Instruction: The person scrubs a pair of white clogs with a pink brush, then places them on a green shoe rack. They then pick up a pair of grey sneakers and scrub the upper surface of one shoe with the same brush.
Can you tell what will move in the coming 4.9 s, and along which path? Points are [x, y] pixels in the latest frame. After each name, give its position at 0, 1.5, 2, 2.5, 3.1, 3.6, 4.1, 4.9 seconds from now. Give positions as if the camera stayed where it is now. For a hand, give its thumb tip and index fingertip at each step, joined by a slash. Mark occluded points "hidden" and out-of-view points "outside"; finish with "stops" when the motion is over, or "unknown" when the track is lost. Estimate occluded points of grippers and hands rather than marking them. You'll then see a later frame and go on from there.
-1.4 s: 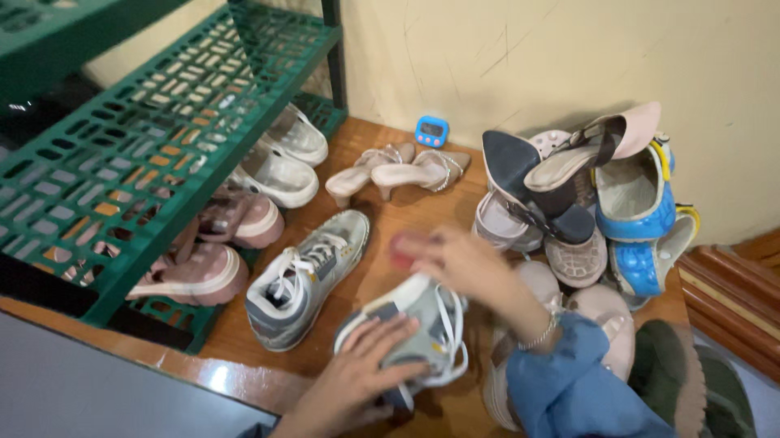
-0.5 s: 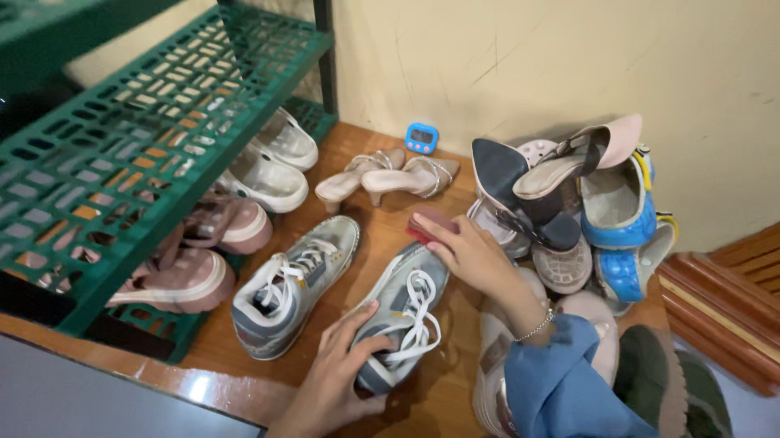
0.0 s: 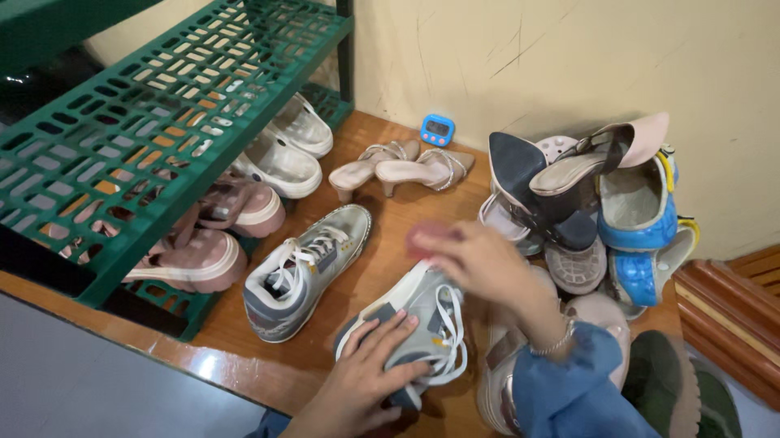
pink scrub brush: [430, 238] [398, 273] stops
grey sneaker with white laces: [412, 326] [405, 347] [406, 342] [406, 342] [406, 341] [406, 342] [407, 341] [406, 335]
left hand: [395, 414]/[420, 370] [398, 398]/[424, 381] [397, 419]/[422, 382] [396, 422]/[422, 382] [403, 399]/[425, 382] [404, 416]/[423, 381] [399, 416]/[421, 382] [391, 418]/[408, 346]
right hand: [429, 270]/[412, 245] [406, 295]/[389, 269] [403, 292]/[386, 266] stops

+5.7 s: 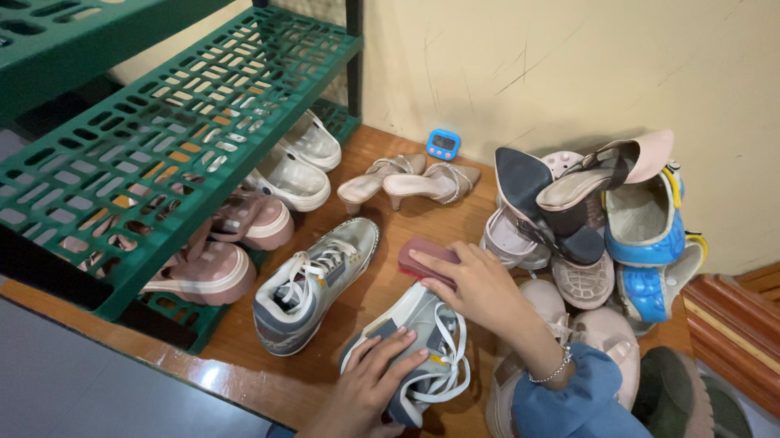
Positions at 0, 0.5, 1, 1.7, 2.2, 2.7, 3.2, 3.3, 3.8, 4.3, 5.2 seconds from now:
pink scrub brush: [428, 259] [421, 280] [448, 252] [396, 322] [402, 312] [406, 294] [434, 244] [441, 238] [399, 270] [438, 247] [429, 249]
grey sneaker with white laces: [414, 338] [421, 348] [419, 337] [422, 348] [420, 351] [415, 348] [410, 323] [411, 320] [407, 316] [393, 303] [388, 299]
left hand: [405, 428]/[422, 353] [409, 394]/[433, 371] [397, 415]/[418, 359] [410, 403]/[434, 375] [407, 394]/[429, 368] [411, 393]/[433, 368] [403, 400]/[400, 341] [401, 400]/[397, 339] [392, 387]/[389, 315] [394, 366]/[360, 295] [386, 343]/[355, 284]
right hand: [430, 286]/[415, 255] [424, 305]/[401, 272] [439, 279]/[426, 251] [410, 343]/[386, 317] [415, 332]/[392, 304] [417, 316]/[394, 288] [432, 274]/[420, 244] [433, 272]/[418, 243] [415, 283]/[398, 251] [433, 277]/[424, 239] [432, 274]/[422, 236]

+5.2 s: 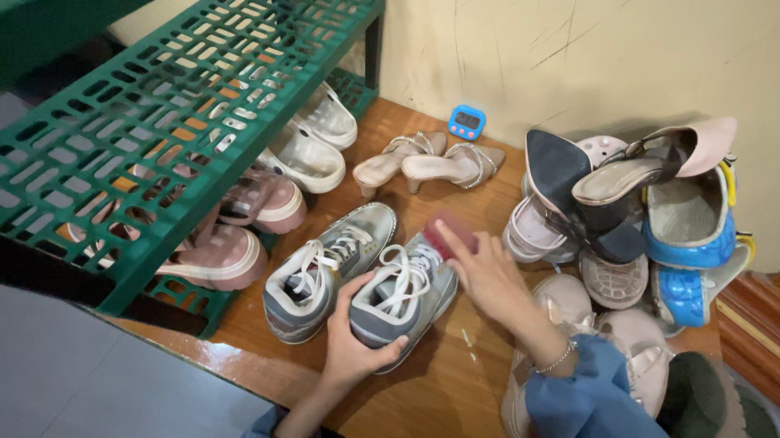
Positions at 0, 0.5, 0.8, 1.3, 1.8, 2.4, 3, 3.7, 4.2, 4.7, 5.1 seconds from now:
pink scrub brush: [451, 237] [465, 224] [408, 282] [415, 253] [426, 243] [453, 215] [439, 222] [437, 233] [448, 224] [476, 207] [472, 207]
grey sneaker with white laces: [407, 292] [416, 278] [436, 239] [445, 234] [446, 232] [434, 243] [431, 241] [439, 243] stops
left hand: [404, 339]/[371, 275] [413, 301]/[380, 255] [411, 246]/[391, 221] [389, 228]/[394, 227] [383, 229]/[392, 227] [385, 231]/[391, 230] [382, 231]/[389, 229] [385, 231]/[394, 217] [423, 249]/[395, 218] stops
right hand: [453, 265]/[444, 223] [460, 251]/[460, 207] [423, 313]/[402, 287] [434, 283]/[420, 244] [438, 272]/[430, 229] [455, 254]/[458, 208] [444, 253]/[446, 204] [441, 266]/[444, 215] [450, 255]/[456, 206] [464, 241]/[472, 197] [464, 239]/[471, 194]

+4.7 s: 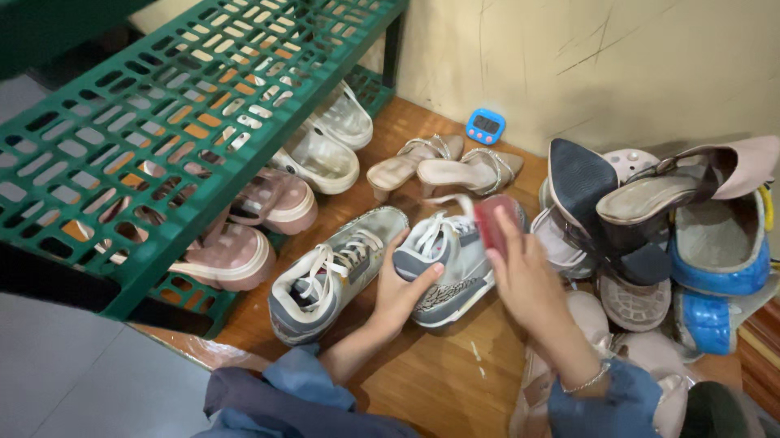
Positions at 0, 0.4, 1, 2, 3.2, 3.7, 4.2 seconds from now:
pink scrub brush: [497, 225] [493, 224] [481, 230] [476, 230] [460, 244] [489, 227] [507, 222]
left hand: [439, 269]/[409, 231] [437, 266]/[409, 230] [438, 268]/[424, 227] [439, 264]/[428, 231] [434, 265]/[424, 217] stops
right hand: [482, 260]/[494, 214] [482, 257]/[493, 211] [478, 262]/[486, 213] [473, 262]/[476, 215] [464, 275]/[463, 228] [482, 260]/[485, 216] [489, 254]/[496, 210]

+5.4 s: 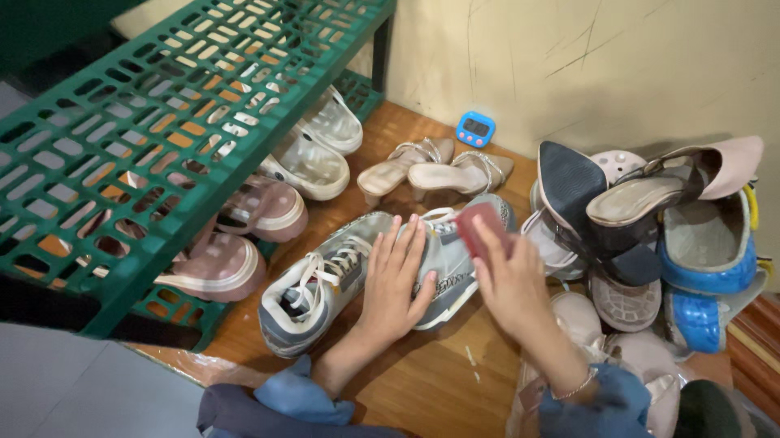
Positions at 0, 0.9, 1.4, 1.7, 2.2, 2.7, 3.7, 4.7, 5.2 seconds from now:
pink scrub brush: [483, 232] [495, 231] [458, 254] [494, 230] [462, 245] [445, 262] [456, 256] [491, 227] [493, 225]
left hand: [431, 275]/[419, 224] [432, 277]/[421, 225] [431, 277]/[416, 226] [433, 281]/[419, 228] [425, 265]/[410, 259] [409, 254]/[402, 268] [417, 273]/[431, 236] stops
right hand: [471, 267]/[475, 223] [478, 263]/[484, 223] [458, 284]/[456, 241] [478, 262]/[477, 220] [460, 281]/[454, 238] [447, 299]/[437, 256] [453, 280]/[450, 240] [478, 254]/[476, 212] [480, 254]/[478, 213]

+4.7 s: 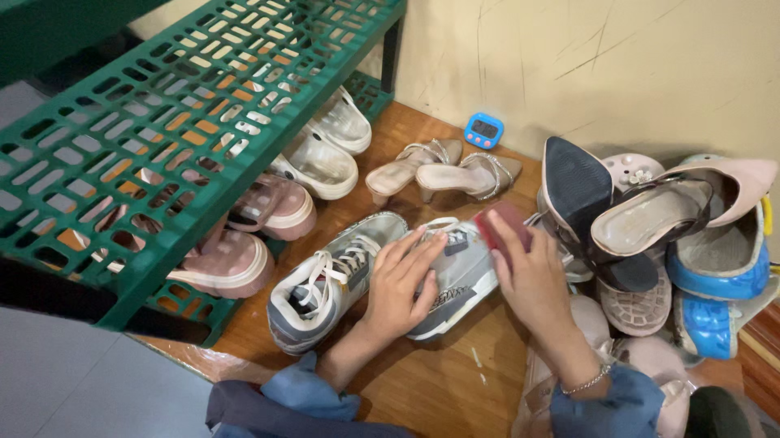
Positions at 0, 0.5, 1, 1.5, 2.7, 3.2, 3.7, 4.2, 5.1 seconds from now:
pink scrub brush: [502, 231] [504, 229] [489, 234] [464, 252] [503, 231] [494, 235] [469, 252] [449, 275] [451, 274]
right hand: [488, 257]/[487, 215] [489, 258]/[489, 217] [478, 268]/[475, 228] [461, 287]/[456, 247] [487, 260]/[486, 220] [480, 268]/[475, 228] [469, 286]/[463, 246] [451, 307]/[441, 267] [455, 300]/[447, 266]

